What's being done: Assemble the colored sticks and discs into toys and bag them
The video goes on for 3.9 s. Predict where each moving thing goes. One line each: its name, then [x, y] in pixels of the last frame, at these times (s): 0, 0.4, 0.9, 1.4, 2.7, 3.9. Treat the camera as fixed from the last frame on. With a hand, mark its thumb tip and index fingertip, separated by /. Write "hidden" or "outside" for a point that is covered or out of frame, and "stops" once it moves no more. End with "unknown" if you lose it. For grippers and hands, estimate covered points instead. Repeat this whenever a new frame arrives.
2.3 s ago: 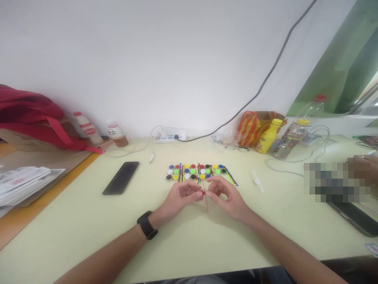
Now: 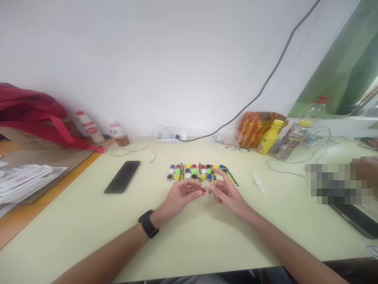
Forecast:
red stick spinner toy: [204, 191] [203, 189] [205, 192] [204, 191] [203, 192] [217, 202]
right hand: [212, 187]/[211, 172] [216, 184]/[227, 210] [209, 193]/[211, 192] [214, 184]/[211, 182] [217, 189]/[224, 205] [227, 210]/[225, 210]

